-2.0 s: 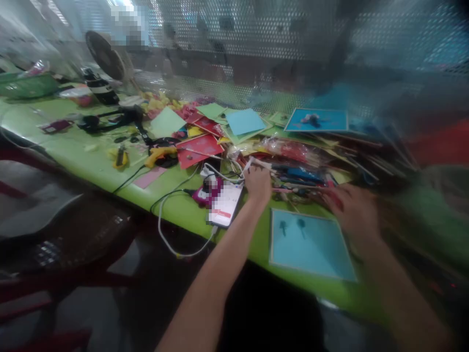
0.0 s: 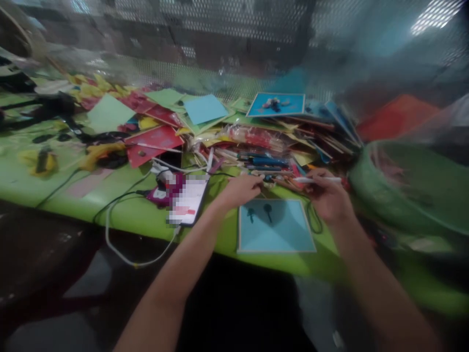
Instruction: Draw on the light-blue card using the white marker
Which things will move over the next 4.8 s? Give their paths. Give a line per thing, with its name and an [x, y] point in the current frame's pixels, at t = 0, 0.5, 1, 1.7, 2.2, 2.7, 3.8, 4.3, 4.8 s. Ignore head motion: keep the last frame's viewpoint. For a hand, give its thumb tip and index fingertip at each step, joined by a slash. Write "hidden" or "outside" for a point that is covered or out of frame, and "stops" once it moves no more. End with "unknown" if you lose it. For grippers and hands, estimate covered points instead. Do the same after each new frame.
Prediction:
white marker with red end: [317, 180] [292, 203] [290, 206] [290, 208] [290, 207] [290, 208] [292, 206] [291, 211] [290, 211]
left hand: [257, 188]/[262, 193] [257, 201]/[255, 198] [256, 201]/[254, 199] [255, 200]/[254, 197] [255, 200]/[253, 197] [255, 200]/[254, 197] [226, 226]/[243, 219] stops
right hand: [313, 178]/[315, 179] [282, 201]/[288, 204] [279, 204]/[285, 207] [279, 205]/[286, 208] [281, 205]/[286, 208] [279, 207]/[285, 211] [282, 205]/[287, 208] [281, 208]/[286, 211] [279, 208]/[285, 213]

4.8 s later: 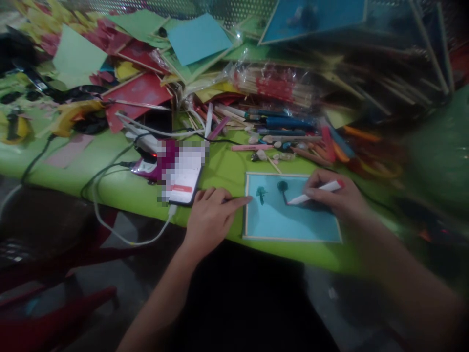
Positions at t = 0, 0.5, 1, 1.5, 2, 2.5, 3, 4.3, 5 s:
white marker with red end: [315, 193] [315, 190] [315, 194] [316, 190] [314, 185] [315, 191] [317, 184] [311, 183] [317, 183]

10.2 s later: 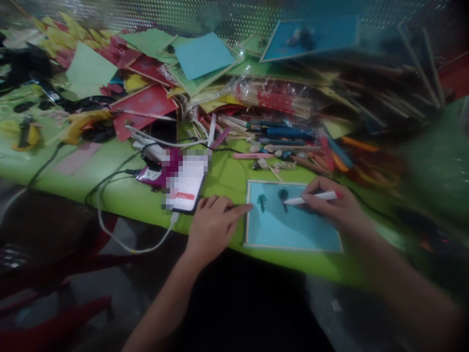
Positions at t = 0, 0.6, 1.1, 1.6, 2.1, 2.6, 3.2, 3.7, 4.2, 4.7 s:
white marker with red end: [313, 198] [311, 197] [313, 197] [323, 193] [322, 195] [315, 198] [343, 186] [372, 173] [382, 174] [373, 175]
left hand: [233, 213]/[251, 204] [233, 212]/[251, 204] [233, 213]/[250, 204] [232, 212]/[250, 204] [231, 212]/[250, 204] [231, 212]/[250, 204] [231, 212]/[249, 202] [241, 220]/[245, 204] [250, 184]/[254, 179] [277, 164]/[276, 153]
right hand: [299, 195]/[306, 200] [298, 195]/[304, 200] [299, 194]/[306, 199] [311, 188]/[318, 193] [309, 189]/[316, 195] [302, 195]/[309, 200] [336, 181]/[339, 185] [369, 165]/[370, 170] [376, 165]/[379, 173] [367, 164]/[369, 173]

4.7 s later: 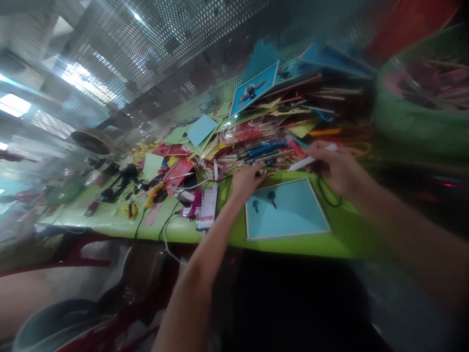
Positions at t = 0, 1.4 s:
left hand: [266, 174]/[264, 166] [259, 185]/[257, 186]
right hand: [304, 152]/[310, 157] [313, 146]/[317, 151]

